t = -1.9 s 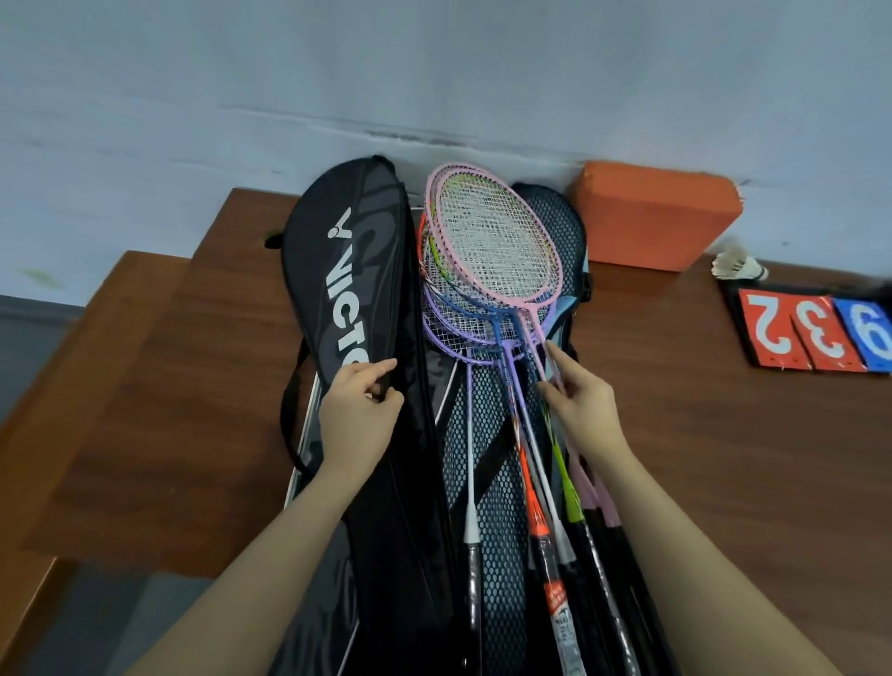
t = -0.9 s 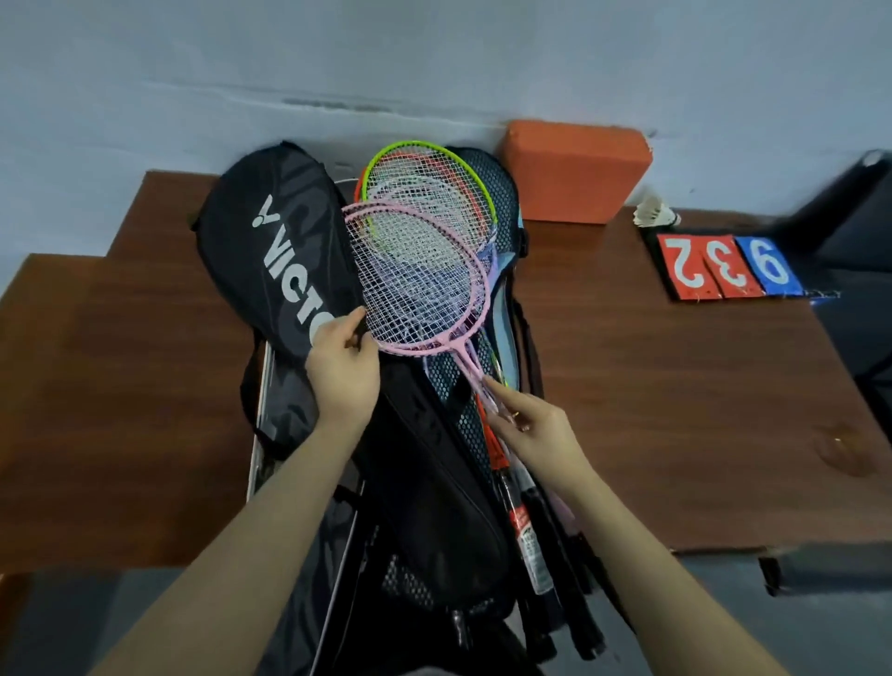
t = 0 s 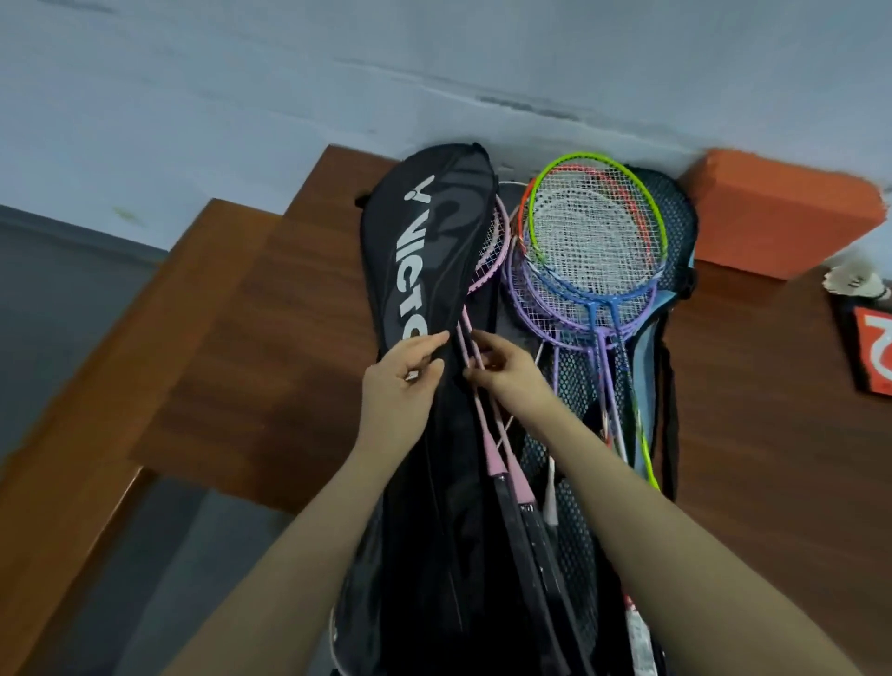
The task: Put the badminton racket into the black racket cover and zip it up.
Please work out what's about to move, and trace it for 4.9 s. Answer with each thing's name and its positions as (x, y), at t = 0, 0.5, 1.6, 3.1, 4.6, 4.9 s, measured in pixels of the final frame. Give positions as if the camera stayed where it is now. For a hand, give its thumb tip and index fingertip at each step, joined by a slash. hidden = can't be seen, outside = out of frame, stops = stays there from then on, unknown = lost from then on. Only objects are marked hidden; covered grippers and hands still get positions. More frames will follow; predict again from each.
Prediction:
black Victor racket cover: (425, 397) (412, 382) (399, 423) (350, 412) (432, 377) (427, 349)
pair of pink badminton rackets: (474, 365) (463, 380) (444, 430) (376, 460) hidden hidden
left hand: (434, 363)/(446, 333) (440, 390)/(447, 360) (412, 505)/(409, 462) (364, 515)/(372, 475) (409, 364)/(402, 335) (404, 318)/(384, 280)
right hand: (469, 375)/(473, 336) (503, 446)/(492, 428) (466, 500)/(467, 490) (375, 600)/(389, 513) (463, 371)/(482, 357) (468, 331)/(489, 305)

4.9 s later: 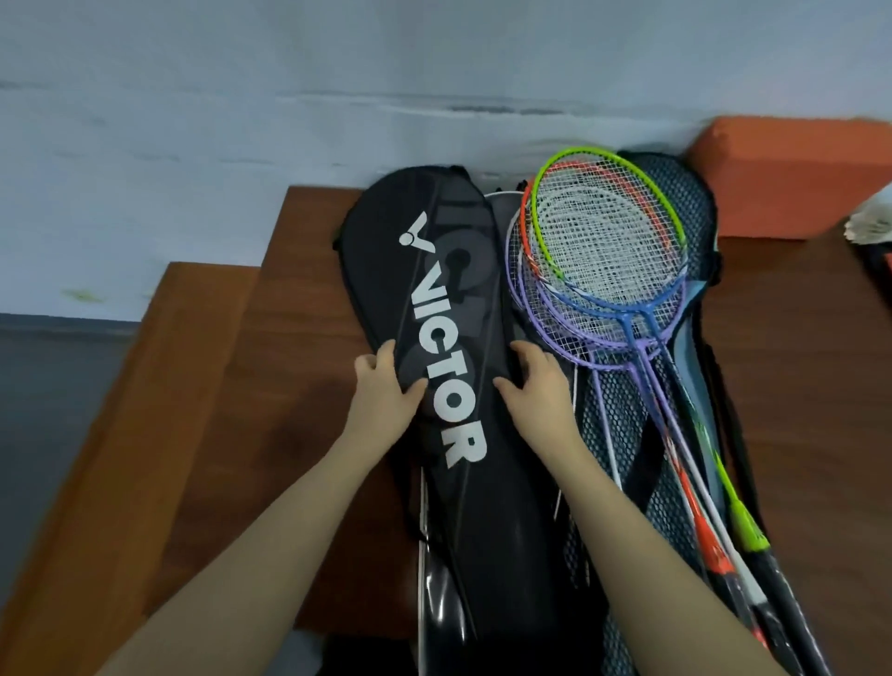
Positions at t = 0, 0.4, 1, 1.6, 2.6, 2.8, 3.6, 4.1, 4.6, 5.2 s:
black Victor racket cover: (457, 404) (438, 394) (365, 434) (323, 415) (311, 390) (314, 385) (310, 403) (306, 399) (350, 407) (353, 420)
left hand: (425, 375)/(392, 335) (391, 364)/(363, 324) (311, 427)/(292, 397) (345, 269)/(318, 234) (280, 278)/(264, 229) (216, 186)/(207, 136) (236, 213)/(246, 195) (234, 206)/(251, 191) (274, 181)/(293, 175) (339, 266)/(361, 268)
right hand: (498, 375)/(514, 339) (487, 372)/(498, 344) (401, 382)/(414, 362) (344, 370)/(337, 344) (321, 229)/(313, 216) (301, 231)/(293, 217) (253, 212)/(257, 203) (269, 221)/(258, 209) (391, 311)/(371, 304) (418, 365)/(401, 358)

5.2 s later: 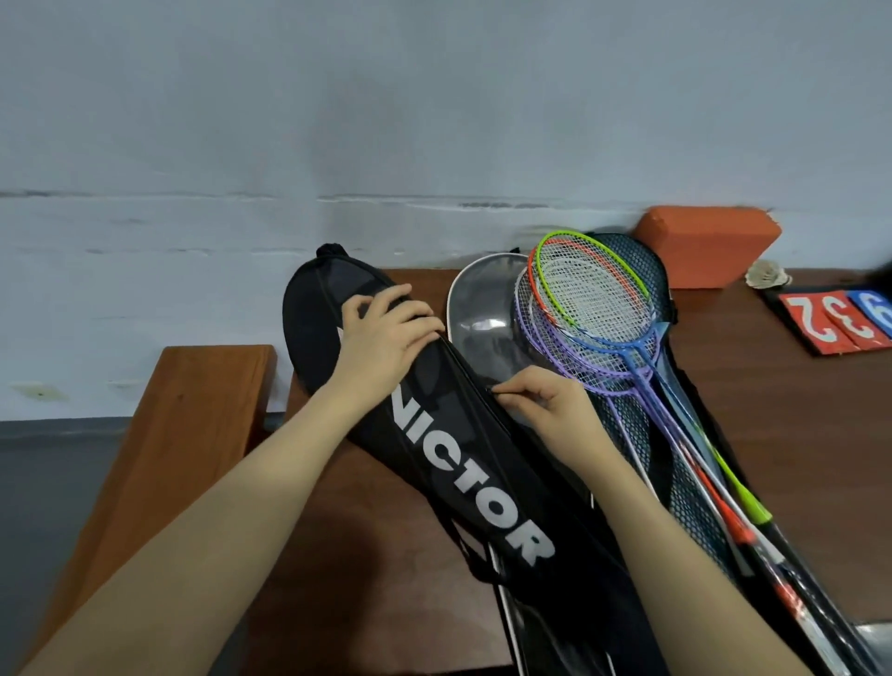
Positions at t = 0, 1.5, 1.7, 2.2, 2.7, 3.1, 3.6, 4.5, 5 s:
black Victor racket cover: (453, 453) (489, 473) (526, 520) (548, 559) (606, 586) (580, 542) (566, 517) (500, 523) (484, 532)
left hand: (433, 326)/(440, 328) (471, 387)/(476, 386) (527, 437)/(539, 410) (519, 468)/(530, 459) (664, 565)/(652, 527) (596, 505)/(606, 496) (603, 494)/(605, 487) (513, 548)/(451, 520) (497, 565)/(428, 535)
right hand: (501, 400)/(491, 395) (599, 505)/(588, 498) (591, 500)/(579, 493) (618, 544)/(608, 535) (688, 559)/(680, 550) (766, 603)/(759, 591) (770, 610)/(759, 600) (591, 561)/(575, 518) (532, 545)/(520, 492)

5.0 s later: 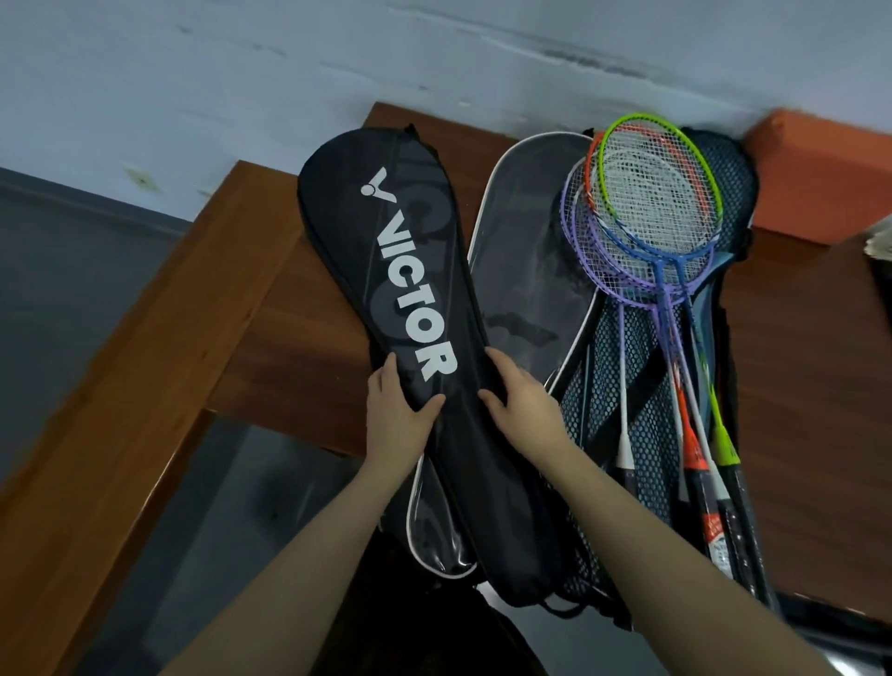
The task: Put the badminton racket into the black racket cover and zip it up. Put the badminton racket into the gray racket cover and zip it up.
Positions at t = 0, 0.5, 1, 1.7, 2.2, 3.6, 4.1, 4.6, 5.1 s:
black Victor racket cover: (432, 348) (416, 347) (370, 315) (363, 301) (356, 290) stops
gray racket cover with white piping: (519, 328) (519, 328) (519, 328) (519, 328) (510, 350) (491, 338) (448, 344) (445, 337) (449, 332)
green and orange pair of badminton rackets: (680, 307) (680, 307) (680, 307) (680, 307) (680, 307) (680, 307) (680, 307) (642, 314) (621, 304)
pair of purple and white badminton rackets: (676, 334) (676, 334) (676, 334) (676, 334) (676, 334) (676, 334) (676, 334) (640, 339) (627, 331)
left hand: (442, 394)/(392, 350) (390, 351)/(367, 308) (338, 295)/(328, 248) (339, 351)/(337, 313) (482, 350)/(467, 333) (469, 276)/(462, 245) (406, 284)/(393, 252) (520, 313)/(499, 293) (532, 311)/(527, 300)
right hand: (480, 389)/(489, 344) (458, 371)/(466, 335) (391, 325)/(404, 292) (390, 340)/(410, 324) (566, 352)/(578, 342) (545, 317)/(565, 298) (500, 302)/(516, 282) (603, 321)/(644, 300) (576, 329)/(627, 292)

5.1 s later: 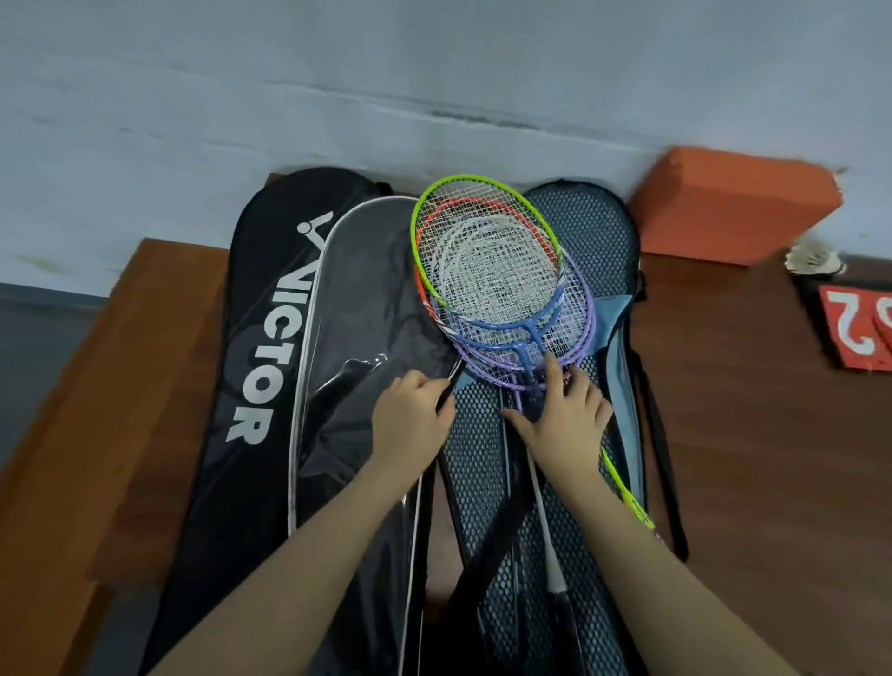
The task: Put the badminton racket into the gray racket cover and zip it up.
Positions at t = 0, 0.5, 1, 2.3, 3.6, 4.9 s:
gray racket cover with white piping: (362, 439) (356, 426) (367, 413) (419, 403) (462, 390) (460, 403)
green and orange pair of badminton rackets: (546, 374) (542, 365) (598, 361) (625, 383) (620, 386) (618, 398)
pair of purple and white badminton rackets: (555, 404) (559, 391) (607, 389) (615, 414) stops
left hand: (450, 401)/(445, 387) (450, 379)/(449, 376) (462, 363)/(458, 363) (435, 313)/(436, 299) (486, 369)/(489, 326) (455, 357)/(463, 319)
right hand: (503, 407)/(551, 360) (475, 357)/(474, 308) (493, 351)/(498, 321) (455, 367)/(477, 322) (622, 394)/(630, 377) (596, 398)/(613, 358)

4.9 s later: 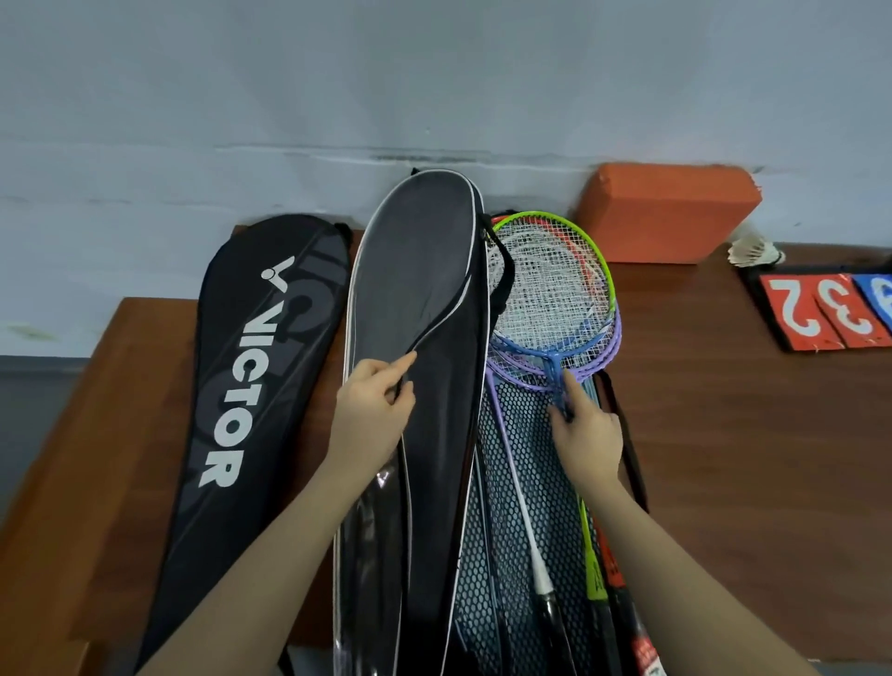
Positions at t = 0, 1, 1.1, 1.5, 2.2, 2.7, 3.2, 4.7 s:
gray racket cover with white piping: (411, 425) (474, 444) (493, 453) (506, 444) (508, 481) (489, 483) (443, 450) (447, 517)
green and orange pair of badminton rackets: (566, 404) (696, 461) (677, 474) (686, 516) (584, 512) (549, 489) (464, 404) (498, 494)
left hand: (406, 381)/(410, 345) (453, 357)/(458, 326) (471, 351)/(473, 320) (501, 356)/(494, 321) (504, 396)/(504, 354) (489, 411)/(498, 375) (416, 397)/(420, 360) (454, 615)/(459, 574)
right hand: (554, 406)/(566, 366) (675, 452)/(676, 404) (663, 466)/(660, 421) (670, 520)/(665, 471) (569, 523)/(564, 470) (535, 482)/(531, 438) (462, 392)/(468, 366) (529, 636)/(532, 566)

